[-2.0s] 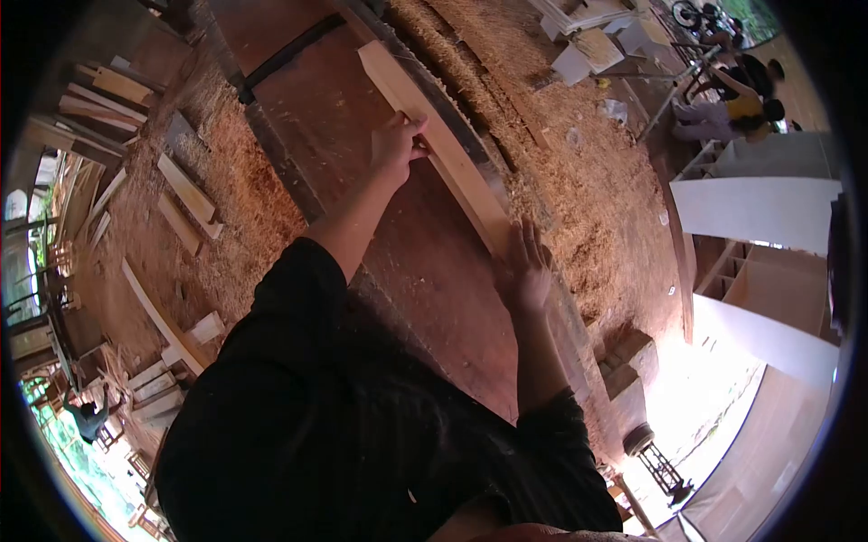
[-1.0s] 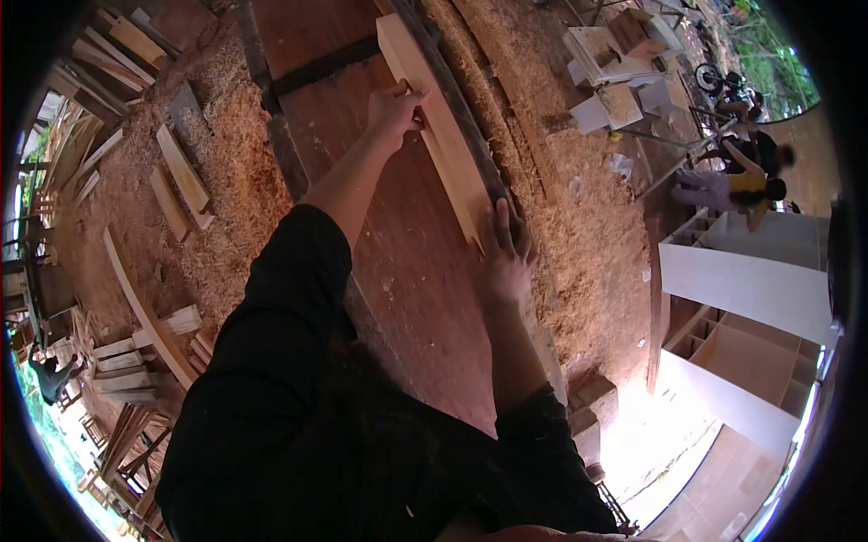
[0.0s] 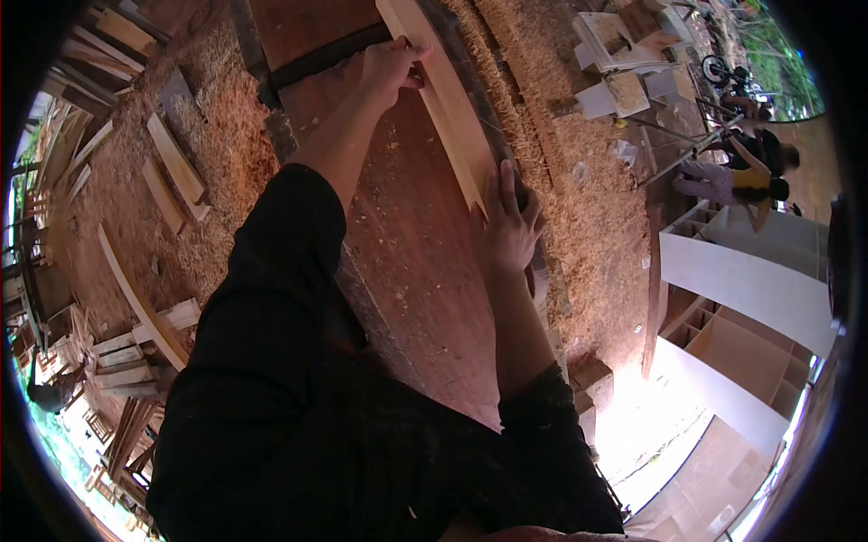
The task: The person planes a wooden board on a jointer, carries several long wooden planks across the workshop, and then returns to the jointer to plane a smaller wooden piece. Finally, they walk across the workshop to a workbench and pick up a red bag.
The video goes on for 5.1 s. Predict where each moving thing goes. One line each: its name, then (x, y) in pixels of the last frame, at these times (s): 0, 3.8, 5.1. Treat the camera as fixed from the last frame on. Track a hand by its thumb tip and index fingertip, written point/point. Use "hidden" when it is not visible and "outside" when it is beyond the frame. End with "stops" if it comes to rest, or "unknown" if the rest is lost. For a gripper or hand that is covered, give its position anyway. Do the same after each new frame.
short pale wooden board: (439, 92) outside outside
left hand: (429, 46)/(429, 50) outside outside
right hand: (479, 207)/(492, 169) outside (368, 439)/(379, 447)

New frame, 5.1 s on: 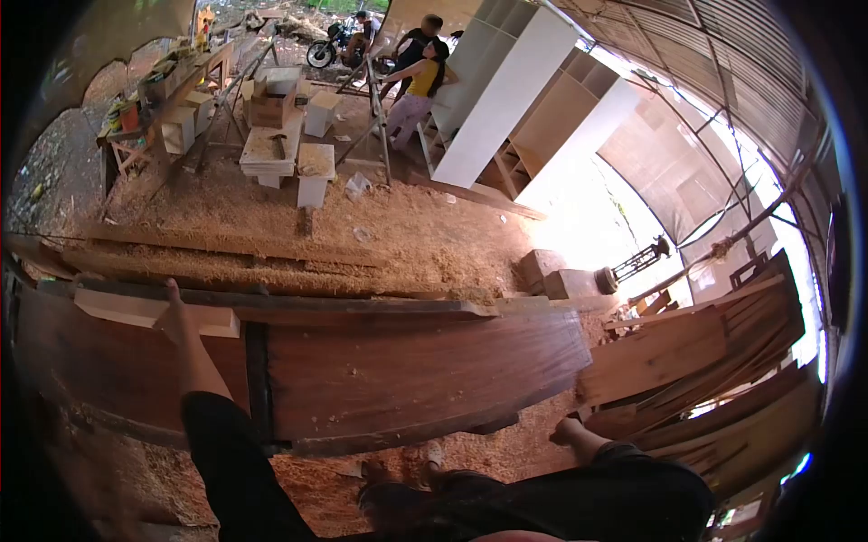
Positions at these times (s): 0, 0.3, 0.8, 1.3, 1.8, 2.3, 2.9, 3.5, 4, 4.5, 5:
short pale wooden board: (156, 313) (155, 320) (147, 347) (136, 406) (155, 441) (163, 446) (229, 488) (415, 531) (548, 498) (495, 541) outside
left hand: (169, 282)/(162, 320) (170, 283)/(159, 325) (172, 289)/(166, 328) (163, 389)/(158, 396) (192, 446)/(170, 450) (194, 482)/(205, 471) (285, 536)/(286, 522) outside (576, 517)/(575, 514) outside outside
right hand: (549, 437)/(556, 432) (446, 378)/(448, 352) (376, 374)/(397, 331) (376, 375)/(397, 331) (382, 355)/(395, 334) (375, 376)/(397, 331) (379, 372)/(390, 327) (402, 387)/(385, 371) (492, 383)/(483, 373) (460, 513)/(453, 509) (500, 536)/(493, 533)

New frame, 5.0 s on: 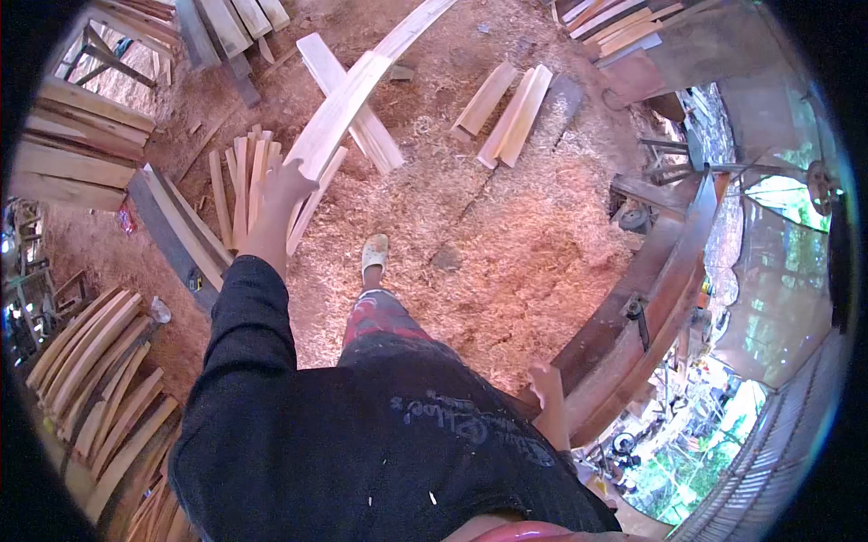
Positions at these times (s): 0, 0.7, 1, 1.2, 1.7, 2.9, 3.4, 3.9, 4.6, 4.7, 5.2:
short pale wooden board: (330, 122) (340, 97) (340, 97) (340, 97) (340, 97) hidden hidden hidden hidden hidden hidden
left hand: (314, 186)/(296, 161) (333, 360)/(328, 348) (318, 416)/(313, 415) (295, 421)/(294, 420) (255, 469)/(259, 466) (164, 430)/(169, 430) (91, 353)/(95, 352) (71, 317)/(76, 317) (36, 291)/(39, 293) (33, 288)/(36, 290) (25, 266)/(28, 268)
right hand: (530, 369)/(530, 365) (494, 375)/(491, 372) (468, 391)/(468, 392) (433, 375)/(433, 376) (165, 362)/(169, 362) (102, 306)/(103, 307) (113, 268)/(116, 265) (49, 233)/(53, 230) (31, 235)/(34, 232) (28, 234)/(31, 231) (23, 212)/(25, 208)

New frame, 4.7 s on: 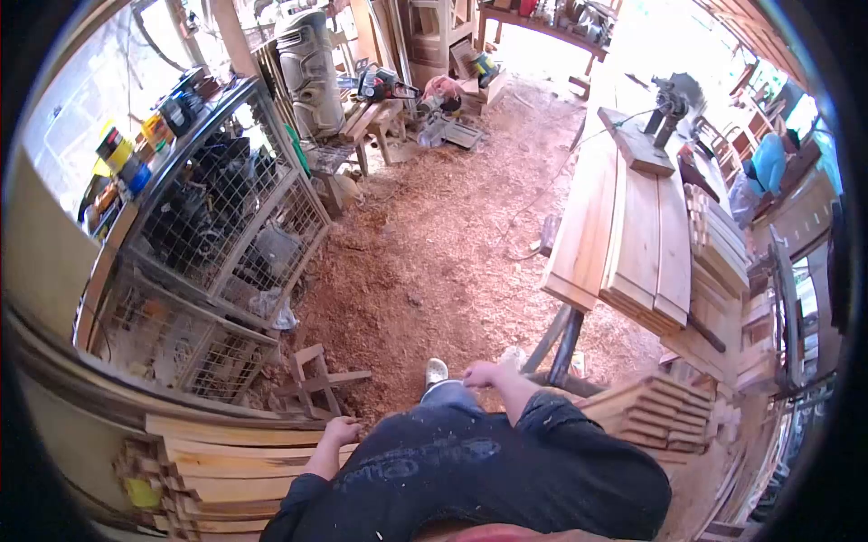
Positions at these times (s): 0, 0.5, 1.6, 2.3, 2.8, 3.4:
left hand: (361, 425)/(358, 424) (363, 296)/(358, 300) (450, 109)/(448, 114) (491, 58)/(490, 60) (503, 65)/(499, 68) (514, 30)/(513, 32)
right hand: (463, 388)/(465, 384) (471, 274)/(477, 279) (532, 110)/(533, 115) (547, 90)/(548, 93) (563, 69)/(564, 72) (567, 52)/(568, 55)

